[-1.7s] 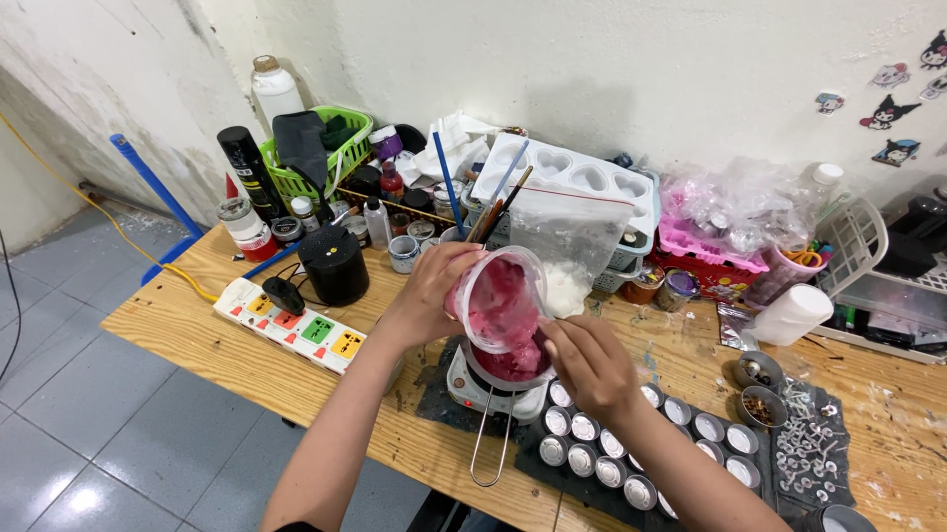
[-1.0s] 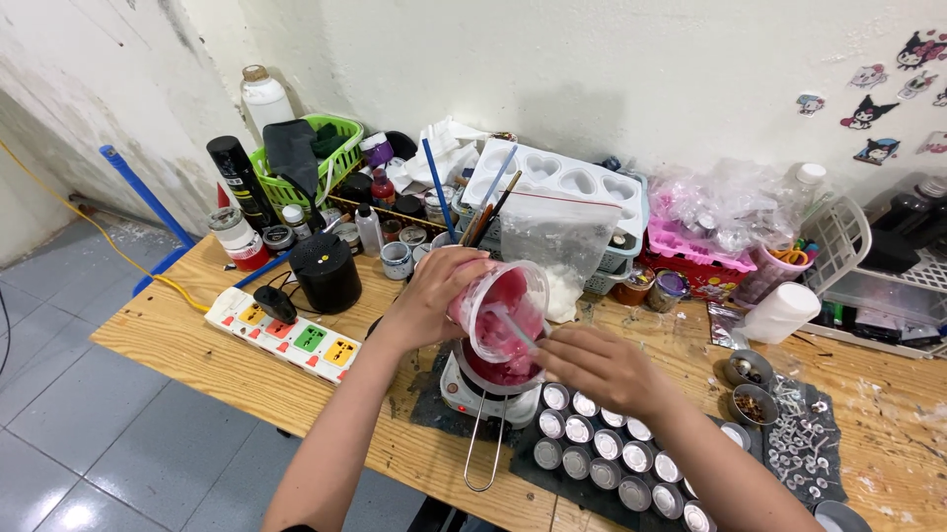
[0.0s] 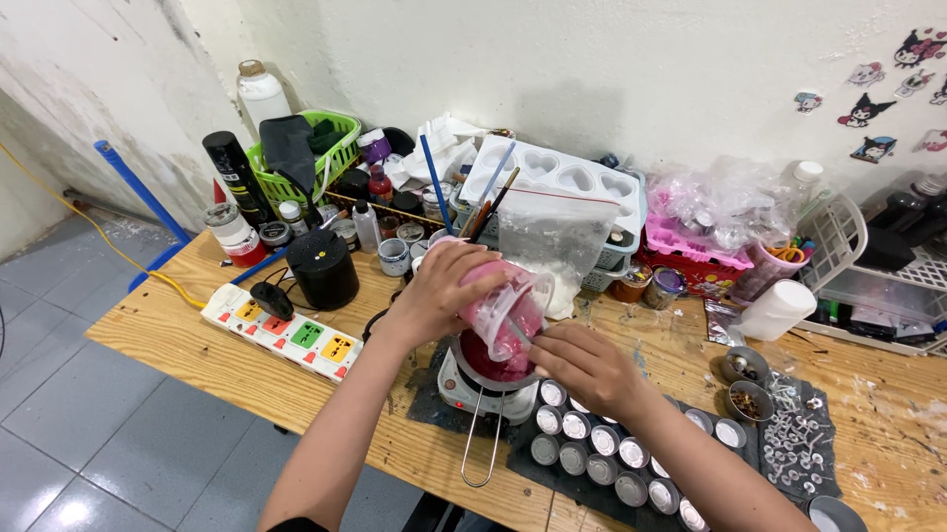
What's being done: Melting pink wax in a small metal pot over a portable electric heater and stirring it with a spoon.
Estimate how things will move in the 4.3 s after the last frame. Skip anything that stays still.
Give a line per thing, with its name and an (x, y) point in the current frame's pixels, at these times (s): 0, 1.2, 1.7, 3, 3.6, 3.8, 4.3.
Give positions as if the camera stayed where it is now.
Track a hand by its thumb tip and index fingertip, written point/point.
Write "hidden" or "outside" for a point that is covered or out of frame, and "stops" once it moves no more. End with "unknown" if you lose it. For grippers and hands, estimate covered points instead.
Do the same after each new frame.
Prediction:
clear plastic cup of pink wax: (499, 304) (498, 305) (496, 306) (470, 273) (505, 261) (509, 272) (471, 281)
metal spoon: (519, 335) (529, 304) (540, 310) (520, 347) (534, 339) (534, 339) (527, 341)
left hand: (478, 315)/(504, 276) (474, 336)/(493, 260) (468, 325)/(499, 266) (448, 298)/(462, 243) (490, 304)/(483, 219) (488, 302)/(499, 234) (448, 309)/(472, 256)
right hand: (537, 368)/(531, 344) (552, 347)/(547, 327) (559, 326)/(554, 315) (529, 374)/(527, 362) (589, 320)/(586, 285) (609, 305)/(628, 251) (541, 355)/(531, 343)

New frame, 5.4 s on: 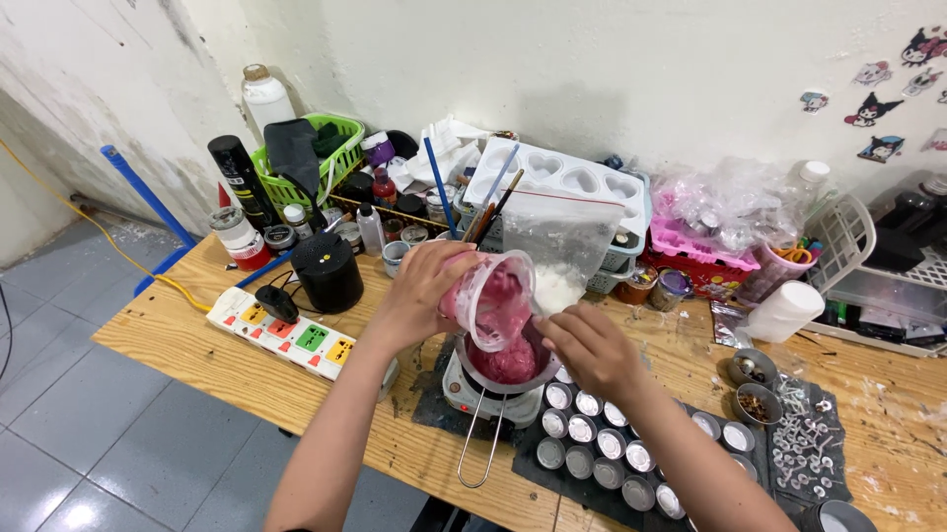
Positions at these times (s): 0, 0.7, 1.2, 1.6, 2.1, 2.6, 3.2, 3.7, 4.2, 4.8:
clear plastic cup of pink wax: (490, 299) (504, 304) (504, 301) (497, 298) (472, 268) (546, 263) (682, 289) (678, 321) (668, 340) (668, 340)
metal spoon: (533, 318) (553, 306) (559, 302) (566, 292) (544, 345) (534, 378) (534, 378) (534, 378) (534, 378) (521, 363)
left hand: (466, 326)/(480, 257) (483, 323)/(507, 274) (490, 318)/(509, 276) (478, 312)/(501, 275) (455, 292)/(461, 240) (528, 309)/(532, 221) (641, 333)/(665, 245) (601, 315)/(607, 247) (416, 383)/(407, 377) (486, 416)/(509, 425)
right hand: (539, 339)/(538, 322) (592, 290)/(566, 301) (600, 285)/(571, 296) (610, 274)/(582, 284) (566, 351)/(563, 353) (611, 356)/(677, 256) (651, 316)/(696, 209) (635, 306)/(688, 237) (632, 264)/(674, 249) (548, 410)/(532, 380)

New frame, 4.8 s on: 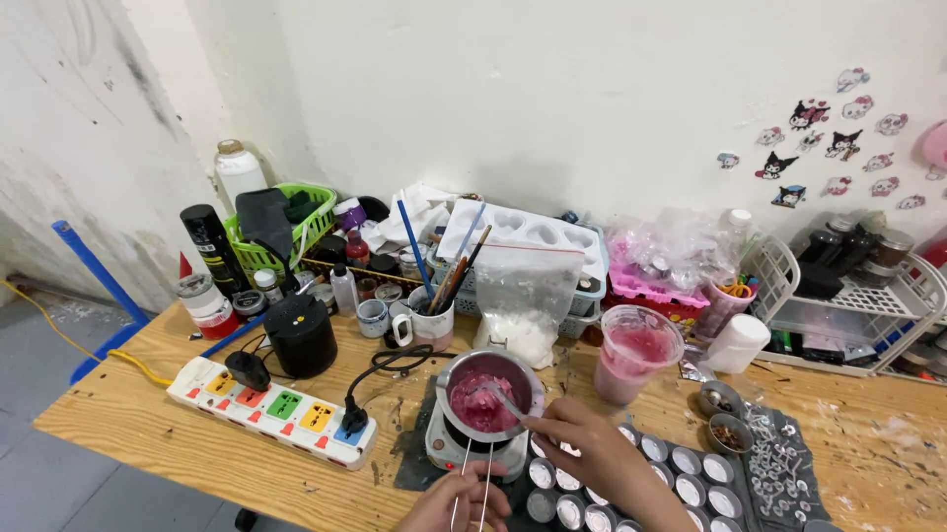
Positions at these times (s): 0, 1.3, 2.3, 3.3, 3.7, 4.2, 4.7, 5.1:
metal spoon: (511, 406) (500, 416) (510, 400) (525, 388) stops
left hand: (479, 466)/(503, 474) (494, 477)/(510, 496) (458, 442)/(437, 430) (475, 443)/(446, 422) (477, 447)/(449, 433) (484, 488)/(482, 475) (488, 460)/(523, 473) (502, 458)/(537, 470)
right hand: (542, 450)/(523, 420) (507, 465)/(510, 452) (512, 428)/(517, 418) (534, 404)/(534, 396) (534, 400)/(536, 392) (549, 371)/(544, 378) (538, 401)/(531, 390) (544, 386)/(539, 385)

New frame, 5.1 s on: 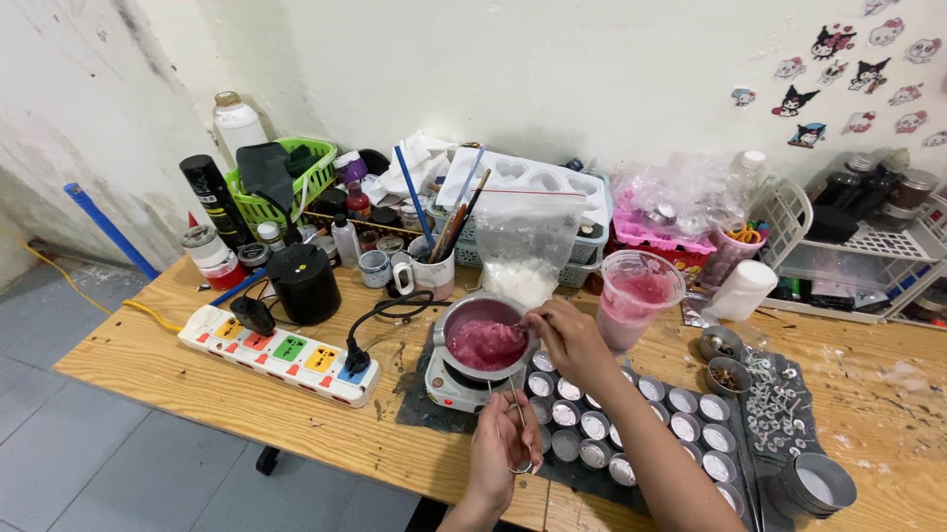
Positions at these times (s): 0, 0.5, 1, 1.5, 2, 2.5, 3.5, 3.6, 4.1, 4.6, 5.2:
metal spoon: (518, 328) (512, 326) (525, 327) (545, 323) stops
metal tweezers: (756, 499) (756, 499) (756, 499) (762, 520) outside hidden hidden hidden hidden hidden hidden
left hand: (492, 392)/(526, 403) (493, 389)/(529, 399) (495, 390)/(529, 392) (499, 392)/(529, 392) (488, 394)/(521, 392) (497, 395)/(525, 391) (482, 398)/(525, 395) (463, 401)/(529, 403) (480, 413)/(512, 414) (492, 415)/(519, 420) (489, 419)/(513, 425)
right hand: (532, 323)/(528, 323) (524, 326)/(522, 322) (546, 309)/(551, 297) (756, 445)/(758, 457) (752, 460)/(749, 458) (751, 448)/(749, 450) (762, 466)/(757, 465) (763, 462)/(758, 458) (774, 401)/(782, 401) (744, 435)/(754, 420) (729, 389)/(743, 383)

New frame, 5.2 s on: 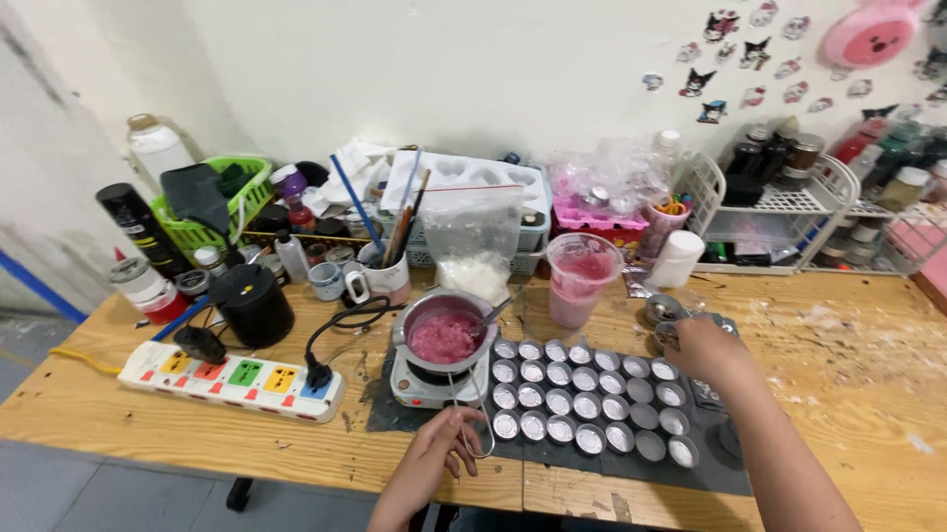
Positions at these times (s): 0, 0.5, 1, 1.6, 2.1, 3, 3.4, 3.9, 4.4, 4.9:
metal spoon: (494, 312) (498, 311) (449, 295) (442, 290) (432, 282) (429, 282) (424, 278) (428, 284) (426, 280) (416, 298)
metal tweezers: hidden (539, 308) (504, 300) (472, 301) (472, 288) (473, 294) (467, 313) (463, 298) (465, 308) (466, 306)
left hand: (452, 415)/(476, 417) (493, 318)/(487, 290) (460, 278)/(459, 270) (450, 271)/(448, 263) (435, 260)/(435, 253) (412, 259)/(413, 255) (410, 255)/(411, 251) (427, 265)/(426, 259) (413, 268)/(416, 256) (406, 263)/(420, 266)
right hand: (670, 352)/(682, 346) (557, 326)/(551, 307) (528, 317)/(526, 302) (499, 319)/(473, 304) (500, 297)/(488, 282) (498, 299)/(484, 283) (483, 321)/(475, 309) (486, 309)/(472, 298) (497, 314)/(480, 303) (496, 309)/(483, 297)

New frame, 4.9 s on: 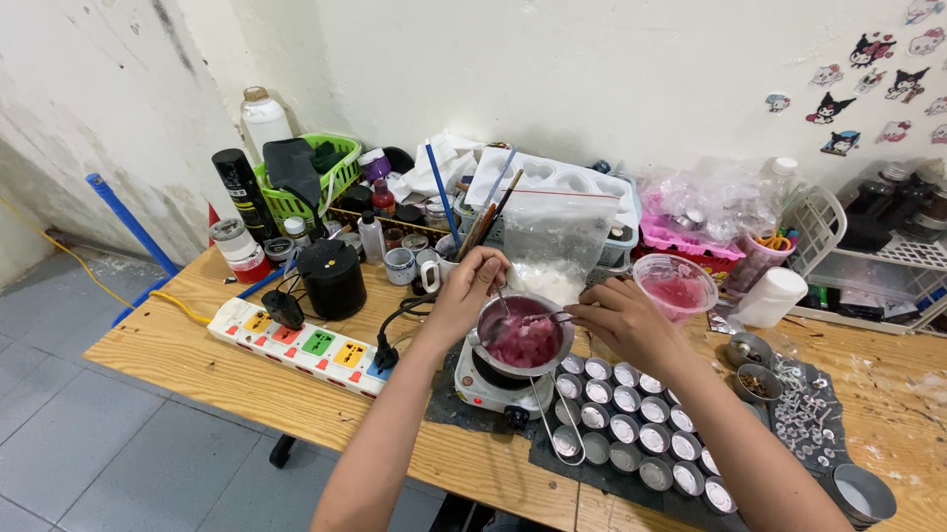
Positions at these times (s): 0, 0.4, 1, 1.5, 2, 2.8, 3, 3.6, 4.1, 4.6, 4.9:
metal spoon: (502, 300) (500, 283) (513, 274) (506, 269) (501, 279) (501, 305) (502, 308) (485, 292) (490, 310) (508, 305) (495, 314)
metal tweezers: (549, 316) (556, 314) (549, 307) (546, 308) (549, 305) (550, 313) (551, 315) (566, 305) (560, 303) stops
left hand: (498, 263)/(508, 268) (485, 237)/(502, 247) (497, 218)/(512, 228) (474, 225)/(487, 231) (493, 223)/(507, 236) (473, 274)/(489, 284) (477, 268)/(492, 278) (462, 260)/(476, 262) (483, 272)/(494, 283) (479, 281)/(494, 286) (462, 285)/(479, 290)
right hand: (580, 324)/(568, 310) (582, 323)/(573, 305) (568, 325)/(557, 313) (569, 326)/(555, 312) (560, 313)/(549, 297) (555, 320)/(558, 304) (557, 319)/(556, 307) (572, 312)/(572, 298) (573, 306)/(572, 292) (556, 312)/(563, 308) (571, 306)/(571, 302)

